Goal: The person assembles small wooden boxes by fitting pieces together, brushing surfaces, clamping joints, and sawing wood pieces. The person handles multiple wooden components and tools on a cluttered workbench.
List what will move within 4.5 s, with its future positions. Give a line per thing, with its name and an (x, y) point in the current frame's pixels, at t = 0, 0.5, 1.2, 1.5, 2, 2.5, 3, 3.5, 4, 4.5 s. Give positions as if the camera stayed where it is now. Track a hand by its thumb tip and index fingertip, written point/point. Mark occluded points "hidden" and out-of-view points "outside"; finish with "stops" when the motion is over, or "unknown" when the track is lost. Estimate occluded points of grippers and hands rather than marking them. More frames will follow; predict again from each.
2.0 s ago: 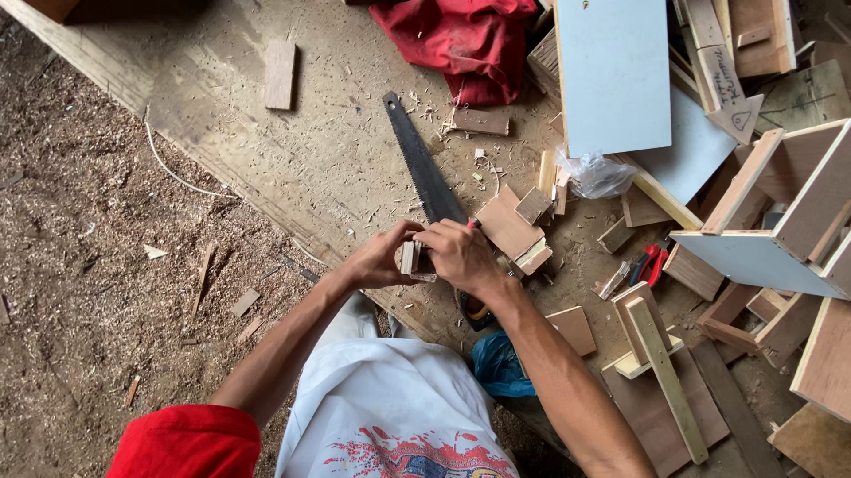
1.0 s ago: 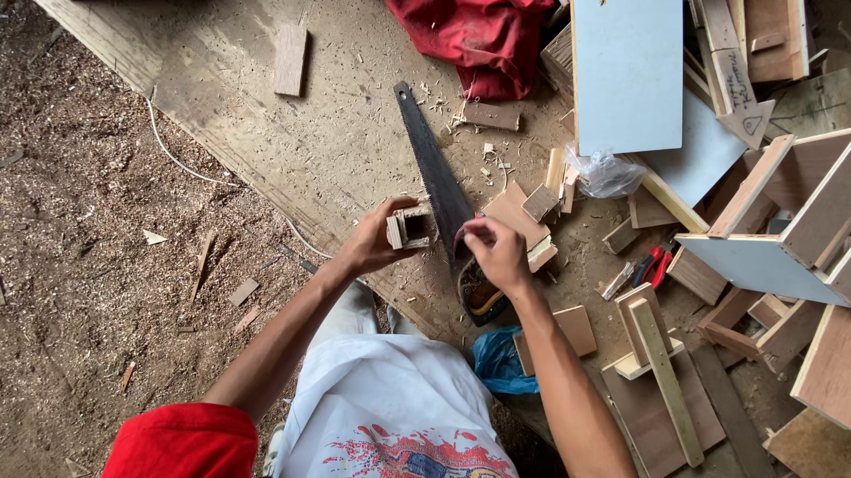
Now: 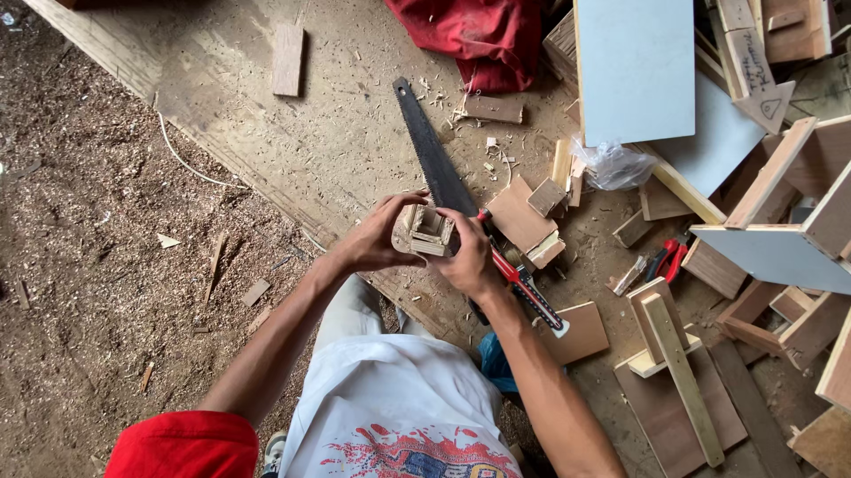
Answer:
small narrow wooden box: (425, 231) (429, 230) (409, 217) (412, 222) (423, 228) stops
short pale wood strip: (561, 162) (561, 162) (561, 162) (561, 162) (561, 162) (561, 162) (565, 167) (563, 172) (576, 180) (503, 186)
small jagged white wood offcut: hidden hidden hidden hidden hidden hidden hidden hidden (571, 163) (437, 175)
left hand: (423, 266)/(426, 196) (430, 259)/(424, 202) (418, 244)/(396, 196) (422, 242)/(401, 197) (430, 251)/(417, 212) (428, 256)/(419, 219) stops
right hand: (421, 257)/(443, 212) (426, 259)/(438, 211) (477, 256)/(485, 230) (484, 257)/(491, 235) (502, 240)/(514, 228) (519, 213)/(538, 185) (566, 191)/(590, 180) (563, 204)/(581, 204) (573, 198)/(577, 202) (511, 214)/(511, 216)

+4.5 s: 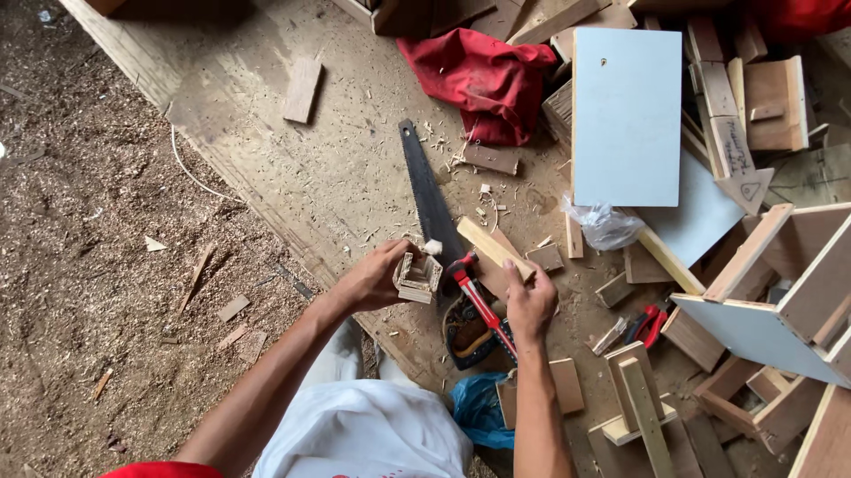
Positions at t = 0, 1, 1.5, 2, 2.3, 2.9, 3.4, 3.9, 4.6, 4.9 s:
small narrow wooden box: (419, 275) (422, 265) (425, 267) (408, 274) (380, 285) (396, 303) (400, 311) (396, 300) (397, 309) (399, 296)
red claw hammer: (488, 315) (488, 315) (488, 315) (488, 315) (491, 314) (559, 318) (557, 326) stops
paintbrush with orange-tipped handle: hidden hidden hidden hidden hidden (514, 324) (526, 328) (515, 270) (525, 285) (528, 270)
short pale wood strip: (495, 250) (430, 280) (426, 281) (560, 272) (592, 281) stops
left hand: (418, 295)/(415, 258) (420, 298)/(422, 238) (418, 281)/(424, 246) (418, 309)/(408, 250) (332, 238)/(378, 244) (382, 257)/(410, 282) (378, 258)/(419, 280) (405, 308)/(424, 268) (406, 304)/(427, 254) (414, 275)/(426, 240)
right hand: (508, 262)/(508, 264) (449, 284)/(442, 289) (454, 280)/(455, 274) (535, 301)/(552, 296) (470, 325)/(493, 318) (548, 327)/(558, 331) (526, 338)/(534, 338) (551, 305)/(534, 274) (558, 289)/(530, 265) (549, 278)/(543, 258)

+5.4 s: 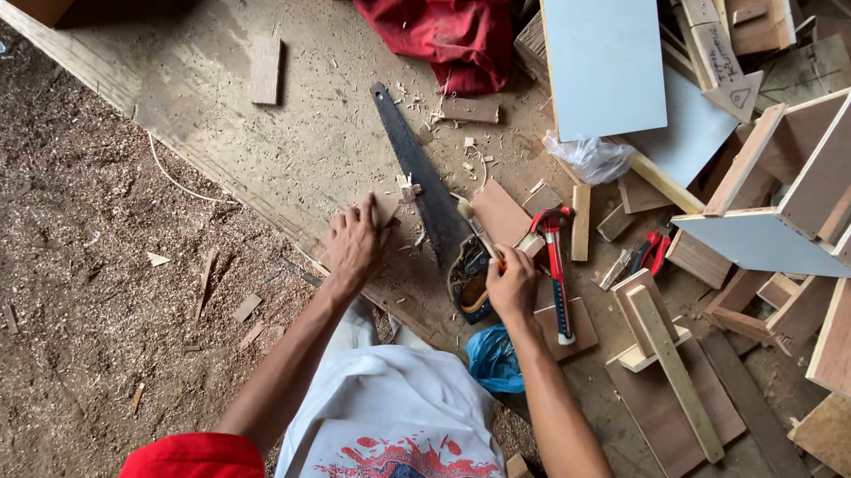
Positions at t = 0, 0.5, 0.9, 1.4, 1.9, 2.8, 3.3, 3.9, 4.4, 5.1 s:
small narrow wooden box: (376, 216) (377, 221) (425, 238) (431, 240) (426, 244) (418, 242) (418, 247) (418, 266) (422, 258) (416, 254)
paintbrush with orange-tipped handle: (481, 234) (539, 157) stops
narrow brown plywood piece: hidden hidden hidden hidden hidden (519, 240) (473, 227) (450, 264) (523, 247) (544, 173)
wide pinkish plywood panel: (501, 212) (501, 212) (501, 212) (501, 212) (501, 212) (501, 183) stops
left hand: (397, 225)/(365, 193) (388, 247)/(366, 203) (428, 261)/(425, 211) (436, 264)/(430, 213) (429, 267)/(427, 218) (426, 267)/(422, 217) (426, 272)/(427, 224) (429, 286)/(428, 225) (431, 286)/(417, 226) (429, 278)/(417, 234)
right hand: (495, 258)/(500, 244) (522, 260)/(524, 254) (505, 280)/(506, 272) (497, 246)/(532, 202) (501, 259)/(535, 216) (518, 259)/(514, 263) (456, 262)/(478, 236) (429, 294)/(458, 260) (513, 265)/(525, 255) (440, 309)/(452, 280)

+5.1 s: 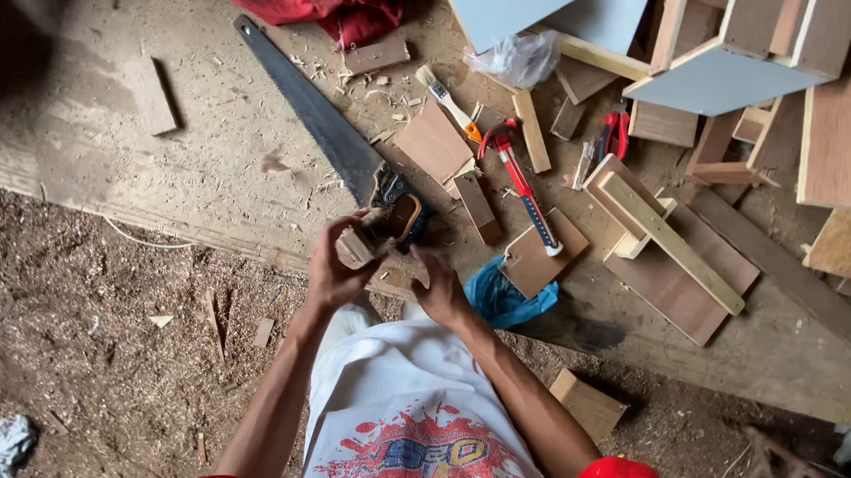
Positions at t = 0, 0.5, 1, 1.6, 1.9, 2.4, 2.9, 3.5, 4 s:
small narrow wooden box: (364, 240) (357, 245) (417, 251) (461, 210) (460, 176) (468, 175) (479, 174) (491, 183) (479, 215)
blue plastic bag: (505, 295) (539, 302) (531, 280) (518, 210) (510, 208) (509, 208) (522, 202) (567, 206) (541, 221)
left hand: (386, 259)/(357, 220) (382, 264)/(350, 221) (426, 279)/(415, 228) (442, 238)/(465, 192) (454, 210)/(458, 163) (459, 201)/(476, 160) (471, 203)/(479, 156) (487, 215)/(483, 170) (432, 184)/(464, 183)
right hand: (418, 283)/(419, 251) (479, 291)/(471, 276) (501, 249)/(497, 246) (464, 245)/(474, 216) (471, 238)/(484, 219) (473, 222)/(499, 198) (478, 228)/(538, 188) (512, 248)/(569, 200) (526, 242)/(533, 226)

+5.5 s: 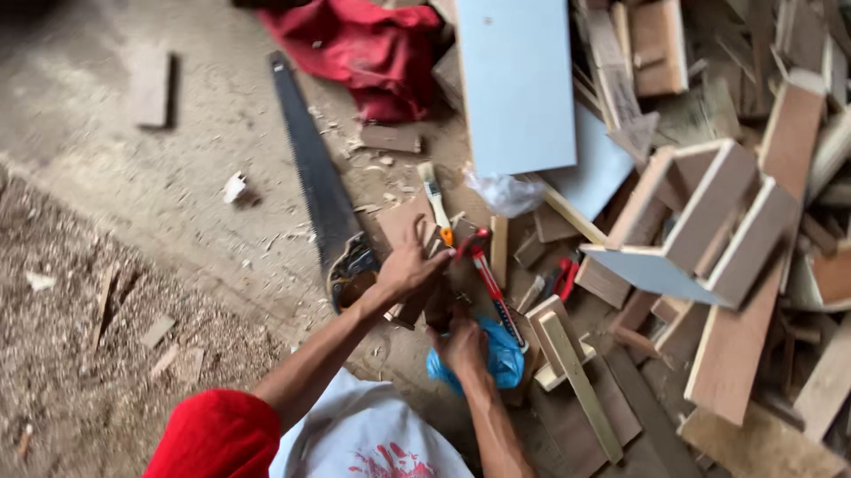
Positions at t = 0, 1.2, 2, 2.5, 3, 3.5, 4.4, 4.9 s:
small narrow wooden box: (415, 289) (450, 264) stops
hand saw: (323, 189) (323, 189) (339, 219) (327, 240) (333, 224) (343, 256) (260, 424) (244, 431)
small light plywood rectangle: (152, 88) (152, 88) (152, 88) (152, 88) (242, 189) (253, 304) (279, 330) (274, 342)
left hand: (448, 258)/(416, 221) (411, 318)/(407, 289) (344, 334)/(355, 317) (269, 191)/(239, 161) (289, 221)/(288, 199) (313, 302)/(287, 258) (275, 302)/(278, 290) (285, 300)/(300, 305)
right hand: (429, 335)/(447, 316) (430, 350)/(432, 345) (415, 299)/(427, 305) (398, 288)/(427, 297) (401, 298)/(438, 301) (433, 312)/(441, 300) (357, 411)/(358, 412) (328, 439)/(335, 429)

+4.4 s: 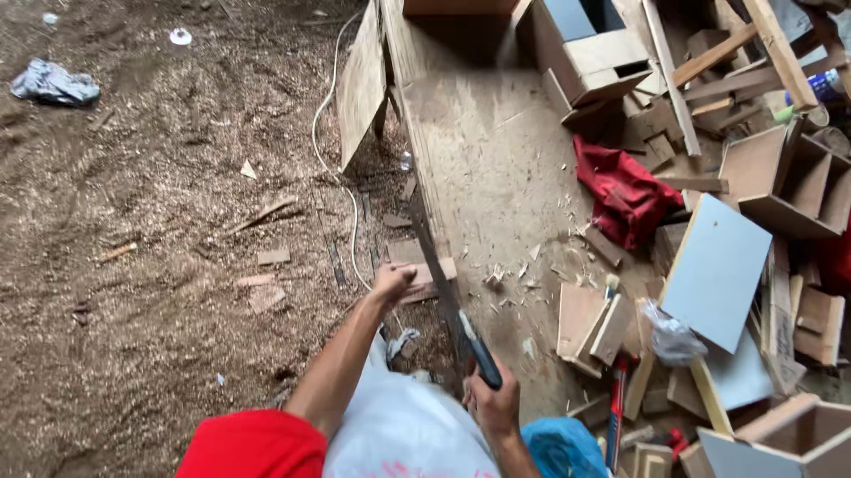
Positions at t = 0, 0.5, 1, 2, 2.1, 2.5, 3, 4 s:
hand saw: (445, 299) (436, 294) (432, 292) (424, 292) (413, 271) (416, 289) (397, 259) (411, 276)
small light plywood rectangle: (429, 275) (410, 282) (418, 272) (392, 278) stops
left hand: (413, 264)/(415, 260) (415, 270)/(419, 281) (407, 264)/(404, 269) (401, 275)/(394, 277) stops
right hand: (468, 363)/(469, 364) (452, 358)/(459, 357) (445, 348)/(456, 347) (441, 331)/(467, 323) (428, 305)/(452, 296) (426, 329)/(462, 310) (410, 280)/(422, 266) (426, 294)/(441, 278)

